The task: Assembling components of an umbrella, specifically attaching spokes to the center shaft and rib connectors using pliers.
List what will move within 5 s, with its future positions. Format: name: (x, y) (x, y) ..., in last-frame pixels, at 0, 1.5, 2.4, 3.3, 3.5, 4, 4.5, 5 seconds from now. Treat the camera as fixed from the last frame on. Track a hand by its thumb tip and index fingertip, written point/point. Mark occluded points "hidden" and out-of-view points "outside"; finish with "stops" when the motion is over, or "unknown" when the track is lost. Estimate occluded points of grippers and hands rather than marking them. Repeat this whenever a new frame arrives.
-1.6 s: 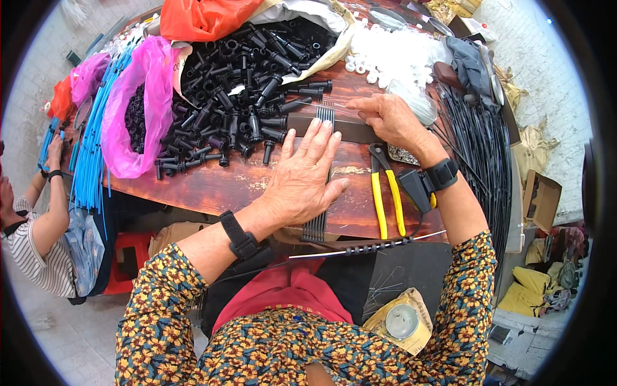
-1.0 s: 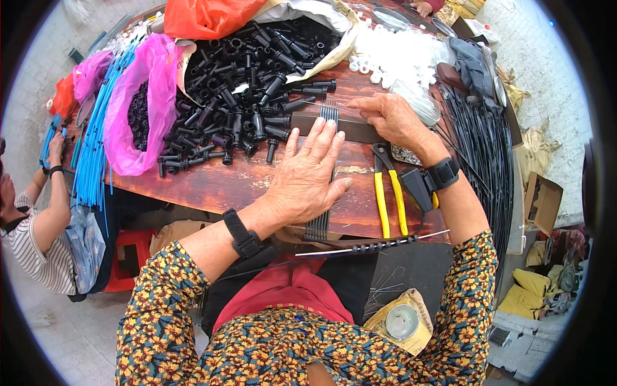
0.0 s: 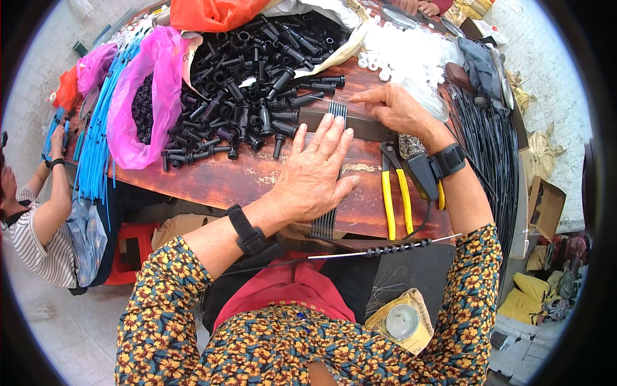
bundle of black umbrella ribs: (330, 171) hidden (322, 195) (317, 258) (244, 203) (276, 207) (376, 288) (318, 227)
right hand: (374, 108)/(354, 99) (363, 100)/(347, 91) (301, 241)/(309, 224) (445, 114)/(401, 121) (355, 233)/(346, 230) (311, 214)/(315, 179) (427, 264)/(427, 242) (286, 291)/(296, 265)

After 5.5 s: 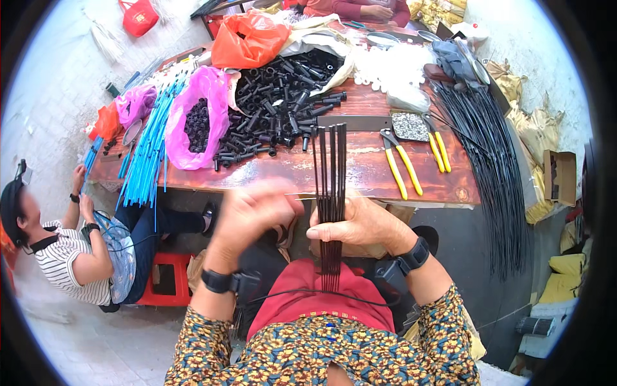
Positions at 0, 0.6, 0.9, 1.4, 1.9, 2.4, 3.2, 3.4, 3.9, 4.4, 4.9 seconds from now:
bundle of black umbrella ribs: (332, 210) (342, 250) (335, 263) (330, 259) (331, 253) (329, 255) (332, 251) (333, 247) (332, 246) (333, 248) (332, 253)
black plastic umbrella runner sleeve: hidden hidden hidden hidden hidden hidden hidden hidden (267, 136) (249, 118) (267, 167)
left hand: (291, 207)/(299, 189) (333, 192)/(354, 134) (212, 374)/outside (320, 218)/(322, 212) (311, 203)/(319, 201) (306, 187)/(317, 186) (323, 210)/(326, 201) (279, 189)/(288, 185) (258, 143)/(269, 128) (247, 129)/(253, 112) (270, 183)/(277, 176)
right hand: (315, 234)/(319, 230) (331, 250)/(325, 255) (323, 238)/(319, 254) (320, 231)/(314, 243) (321, 221)/(312, 234) (318, 224)/(311, 236) (324, 220)/(317, 226) (326, 223)/(320, 238) (325, 223)/(318, 238) (325, 226)/(318, 240) (323, 234)/(315, 246)

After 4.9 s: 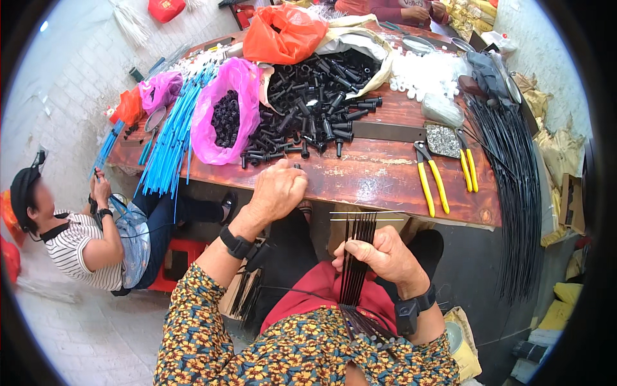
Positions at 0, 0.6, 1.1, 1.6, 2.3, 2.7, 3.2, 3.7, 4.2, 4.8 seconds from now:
black plastic umbrella runner sleeve: (296, 168) (300, 141) (304, 154) (298, 153) (317, 191) (321, 190) (318, 187) stops
left hand: (297, 184)/(306, 178) (307, 146)/(299, 149) (310, 161)/(301, 152) (317, 159)/(309, 162) (336, 189)/(343, 171) (339, 189)/(345, 172) (340, 188)/(346, 167) (338, 190)/(345, 170) (340, 195)/(348, 171) (335, 196)/(345, 170)
right hand: (349, 244)/(339, 254) (350, 240)/(342, 253) (347, 243)/(339, 255) (348, 242)/(339, 253) (348, 234)/(339, 246) (350, 233)/(340, 245) (351, 233)/(340, 246) (351, 233)/(341, 244) (351, 230)/(340, 244) (347, 228)/(342, 244)

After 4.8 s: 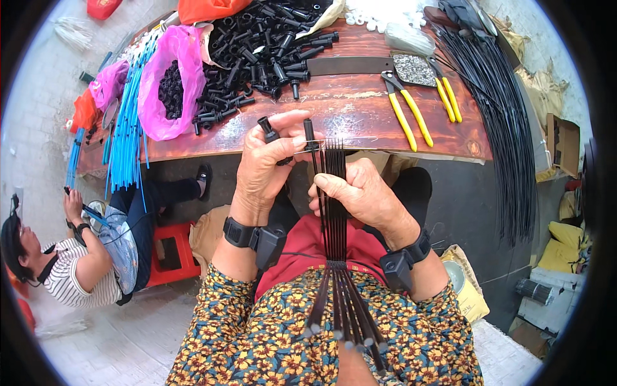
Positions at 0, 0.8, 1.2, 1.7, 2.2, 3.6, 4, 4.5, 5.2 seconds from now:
black plastic umbrella runner sleeve: (274, 140) (282, 149) (282, 154) (279, 155) (281, 161) (284, 160) (290, 159) (298, 159) (318, 95)
small black plastic umbrella top notch: (309, 136) (311, 132) (311, 133) (305, 135) (303, 144) (311, 141) (324, 138) (338, 137) (334, 134)
left hand: (297, 144)/(304, 113) (309, 137)/(311, 131) (307, 136)/(301, 128) (291, 140)/(295, 131) (291, 152)/(297, 133) (298, 146)/(299, 121) (311, 148)/(311, 116) (321, 165)/(325, 124) (324, 87)/(331, 77)
right hand: (318, 178)/(316, 197) (322, 169)/(320, 175) (318, 164)/(324, 176) (318, 166)/(318, 179) (316, 176)/(331, 194) (328, 162)/(327, 177) (329, 173)/(317, 135) (339, 173)/(327, 137) (339, 164)/(329, 157)

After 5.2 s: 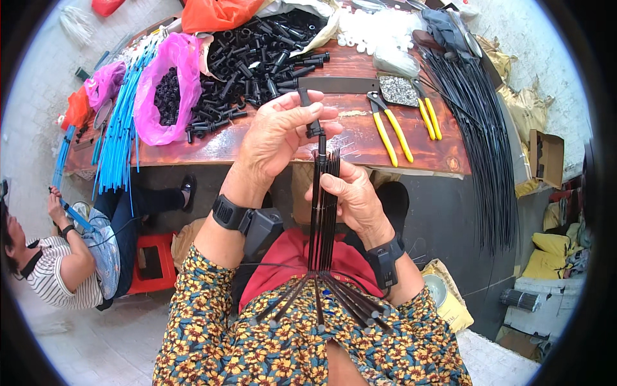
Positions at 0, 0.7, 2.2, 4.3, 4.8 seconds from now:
bundle of black umbrella ribs: (324, 218) (321, 220) (323, 220) (324, 212) (330, 204)
black plastic umbrella runner sleeve: (309, 112) (312, 112) (316, 127) (305, 136) (313, 126)
left hand: (315, 104)/(322, 96) (320, 110)/(325, 99) (318, 133)/(329, 114) (299, 178)/(299, 114) (228, 137)/(240, 91)
right hand: (326, 176)/(316, 170) (322, 176)/(315, 168) (325, 173)/(316, 165) (313, 180)/(302, 168) (321, 171)/(310, 158)

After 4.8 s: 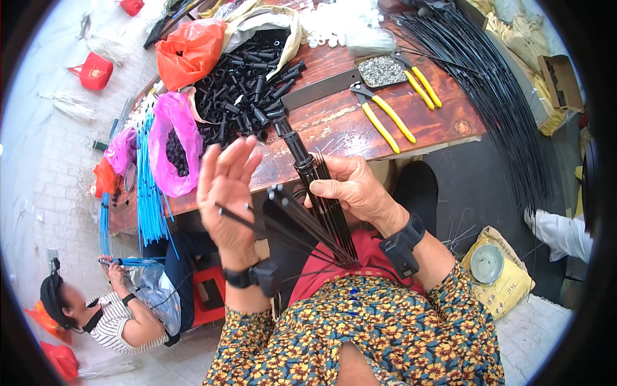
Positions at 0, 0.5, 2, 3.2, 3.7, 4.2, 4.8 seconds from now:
bundle of black umbrella ribs: (328, 214) (306, 206) (297, 202) (289, 199) (293, 200) stops
black plastic umbrella runner sleeve: (294, 145) (279, 143) (274, 151) (266, 152) (270, 150) (273, 148) (272, 144)
left hand: (216, 184)/(215, 141) (292, 175)/(284, 159) (271, 164)/(273, 155) (253, 155)/(268, 158) (263, 157)/(269, 150) (267, 150)/(271, 148) (273, 155)/(276, 150)
right hand: (313, 185)/(302, 174) (296, 175)/(287, 145) (290, 175)/(302, 186) (279, 174)/(288, 174) (284, 173)/(287, 177) (285, 171)/(289, 177) (284, 178)/(295, 177)

